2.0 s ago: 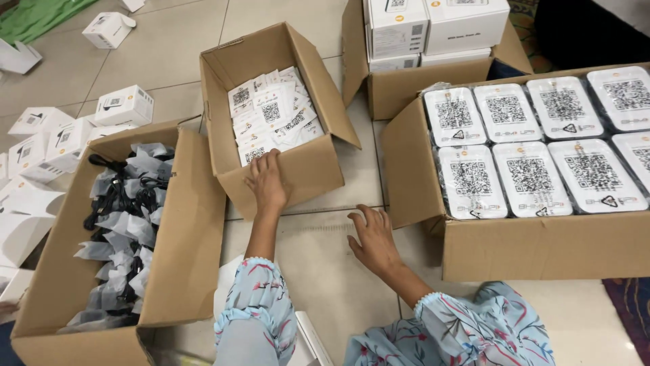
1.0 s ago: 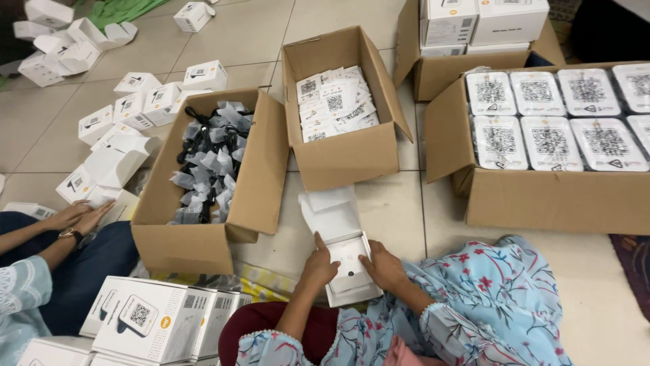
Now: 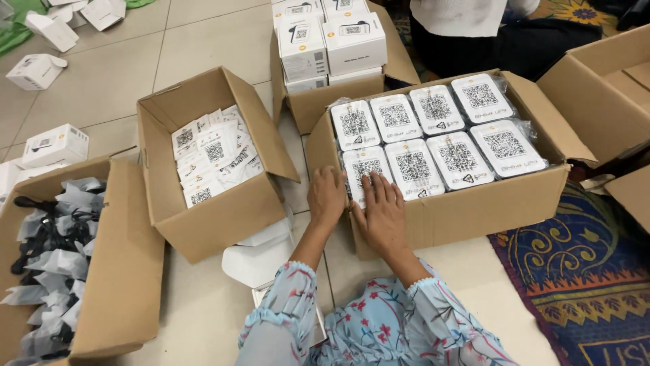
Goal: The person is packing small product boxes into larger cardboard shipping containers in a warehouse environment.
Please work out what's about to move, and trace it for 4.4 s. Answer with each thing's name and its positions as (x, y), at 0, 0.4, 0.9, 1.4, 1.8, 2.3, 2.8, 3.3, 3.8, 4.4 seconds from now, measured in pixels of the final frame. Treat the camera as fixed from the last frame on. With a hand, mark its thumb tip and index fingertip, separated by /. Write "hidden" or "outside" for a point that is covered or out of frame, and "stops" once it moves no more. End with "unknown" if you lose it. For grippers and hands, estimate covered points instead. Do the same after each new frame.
white product box: (284, 303) (284, 303) (284, 303) (284, 303) (284, 303) (284, 303) (284, 303) (284, 303) (284, 303) (285, 317)
plastic-wrapped QR speaker device: (368, 173) (368, 175) (355, 226) (262, 339) outside outside (258, 357) (282, 313) (281, 314) (276, 326)
left hand: (345, 172)/(335, 169) (349, 181)/(343, 179) (310, 227)/(314, 236) (245, 309)/(243, 305) (252, 308)/(259, 306) (265, 307)/(259, 302) (249, 309)/(236, 297) (293, 320)/(281, 294) (273, 340)/(270, 301) (276, 331)/(274, 311)
right hand: (354, 203)/(367, 176) (354, 207)/(380, 172) (352, 232)/(372, 193) (287, 285)/(277, 287) (265, 303)/(261, 293) (257, 321)/(246, 313) (273, 303)/(268, 297) (303, 268)/(303, 280) (310, 268)/(307, 278) (304, 292)/(306, 274)

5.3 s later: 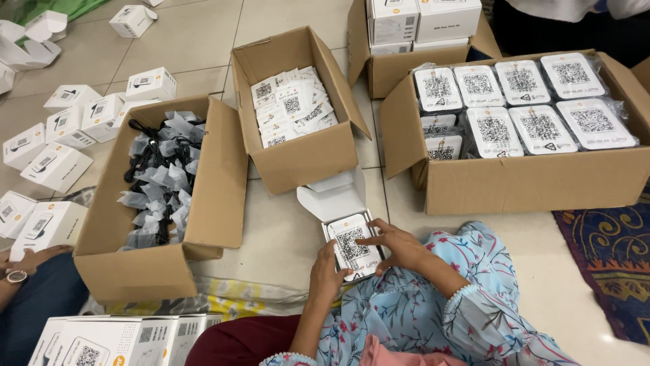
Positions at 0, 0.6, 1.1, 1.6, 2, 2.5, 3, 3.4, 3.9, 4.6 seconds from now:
cardboard carton of QR cards: (296, 110) (296, 110) (296, 110) (296, 110) (301, 94) (328, 136) (333, 146) (331, 142) (324, 134) (312, 136)
white product box: (352, 247) (354, 244) (323, 262) (322, 248) (317, 253) (319, 257) (317, 270) (317, 270) (317, 270) (312, 258)
plastic-wrapped QR speaker device: (353, 246) (355, 244) (326, 263) (321, 248) (321, 248) (321, 248) (321, 248) (321, 248) (321, 248) hidden
white QR code card: hidden hidden hidden hidden hidden (322, 181) (325, 197) (325, 200) (298, 174) (307, 255)
left hand: (350, 272)/(332, 240) (353, 275)/(330, 233) (340, 293)/(301, 263) (323, 215)/(326, 192) (287, 219)/(294, 212) (287, 207)/(290, 204) (322, 182)/(325, 168) (321, 199)/(318, 188) (263, 174)/(263, 169) (245, 227)/(218, 235)
right hand: (384, 275)/(356, 241) (387, 278)/(353, 238) (359, 282)/(323, 261) (321, 163)/(302, 136) (317, 146)/(308, 123) (346, 189)/(355, 177) (342, 197)/(354, 198) (340, 190)/(350, 191) (332, 170)/(333, 169) (308, 281)/(307, 248)

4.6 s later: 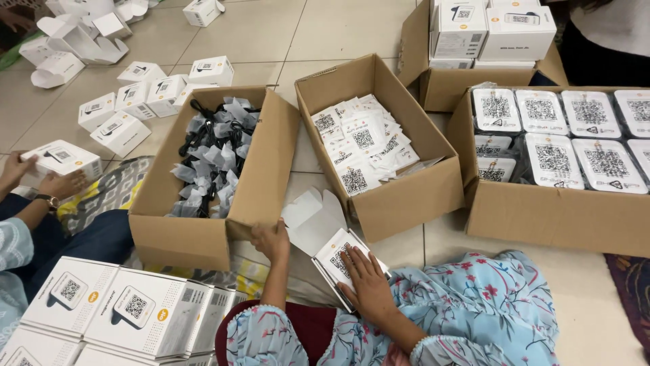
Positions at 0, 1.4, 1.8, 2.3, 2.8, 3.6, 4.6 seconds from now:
white product box: (345, 262) (321, 238) (318, 236) (319, 238) (317, 241) (324, 243) (336, 262)
white QR code card: (343, 258) (317, 237) (315, 237) (317, 239) (317, 244) (328, 254) hidden
left hand: (282, 220)/(256, 224) (290, 220)/(283, 216) (285, 219)/(279, 215) (298, 231)/(286, 214) (298, 248)/(291, 229) (275, 219)/(291, 227) (319, 260)/(303, 258)
right hand: (340, 284)/(344, 252) (316, 257)/(317, 230) (307, 261)/(314, 232) (307, 260)/(317, 231) (332, 246)/(334, 236) (357, 225)/(349, 223) (346, 262)/(356, 244)

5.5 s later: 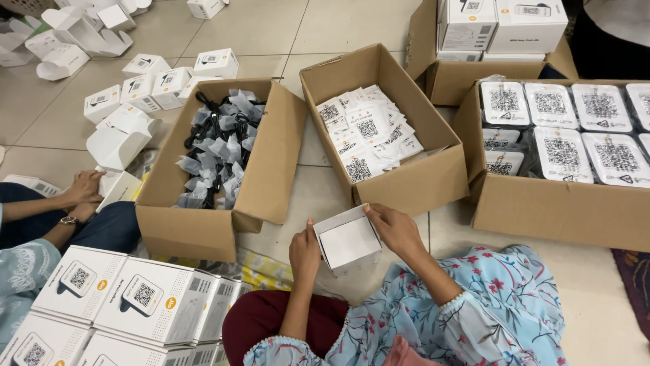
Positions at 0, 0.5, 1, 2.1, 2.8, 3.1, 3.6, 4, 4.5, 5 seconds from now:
cardboard carton of QR cards: (378, 132) (378, 132) (378, 132) (378, 132) (378, 132) (378, 132) (385, 149) (371, 120) (370, 96) (370, 106)
white product box: (347, 242) (350, 242) (350, 247) (362, 212) (618, 291) (597, 307) (614, 294) stops
left hand: (310, 221)/(318, 239) (308, 218)/(321, 229) (333, 242)/(321, 233) (339, 219)/(319, 196) (593, 299)/(570, 264) (574, 315)/(546, 285) (414, 210)/(414, 181) (352, 188)/(355, 166) (352, 158)/(357, 134) (284, 228)/(260, 204)
right hand: (368, 208)/(368, 208) (369, 204)/(369, 211) (363, 236)/(371, 222) (396, 206)/(393, 208) outside (628, 320)/outside (456, 240)/(463, 209) (406, 193)/(385, 157) (396, 162)/(379, 125) (302, 216)/(306, 188)

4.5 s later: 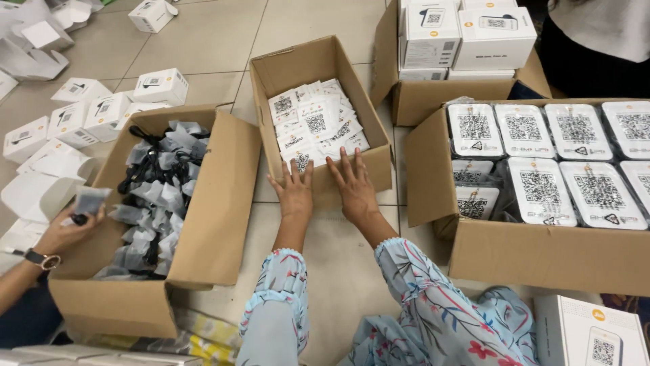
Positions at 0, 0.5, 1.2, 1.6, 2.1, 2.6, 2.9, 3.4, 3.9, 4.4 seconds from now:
white product box: hidden outside outside (181, 315) (368, 306) (346, 287) (329, 279) (336, 300) (341, 304) (341, 305)
left hand: (304, 189)/(308, 161) (211, 302)/(177, 275) outside (218, 356)/(150, 335) (333, 348)/(308, 262) (332, 341)/(324, 279) (322, 309)/(288, 268) (323, 315)/(303, 272) (304, 303)/(307, 270) (330, 307)/(318, 267)
right hand: (352, 195)/(328, 156) (234, 283)/(241, 244) outside/(124, 362) (246, 294)/(244, 285) (391, 276)/(367, 286) (390, 261)/(368, 261) (359, 306)/(366, 245) (369, 317)/(342, 267) (358, 287)/(357, 277) (346, 281)/(358, 272)

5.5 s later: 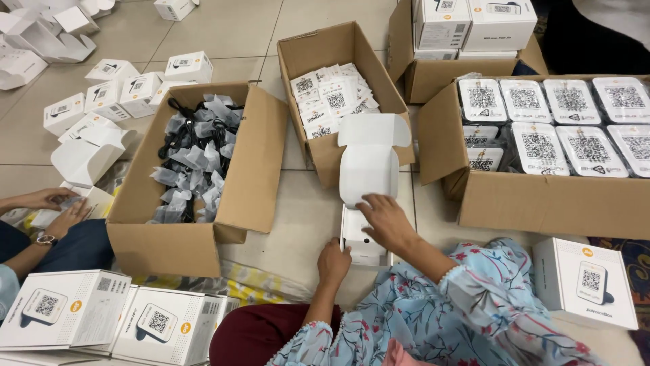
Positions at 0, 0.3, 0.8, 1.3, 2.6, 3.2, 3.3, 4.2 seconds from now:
white product box: (367, 230) (364, 227) (362, 220) (363, 211) (363, 211) (363, 211) (363, 211) (362, 219)
plastic-wrapped QR speaker device: (483, 160) (483, 160) (483, 160) (470, 163) (369, 213) (371, 229) (368, 226) (362, 221)
left hand: (350, 247)/(339, 242) (351, 252)/(342, 247) (388, 215)/(381, 197) (457, 164)/(463, 152) (345, 200)/(350, 203) (354, 208)/(359, 208) (361, 212)/(360, 208) (338, 243)/(344, 222)
right hand: (365, 230)/(358, 206) (374, 238)/(361, 218) (416, 196)/(415, 181) (471, 174)/(475, 175) (415, 204)/(399, 199) (386, 231)/(382, 221) (386, 227)/(382, 218) (393, 231)/(380, 218)

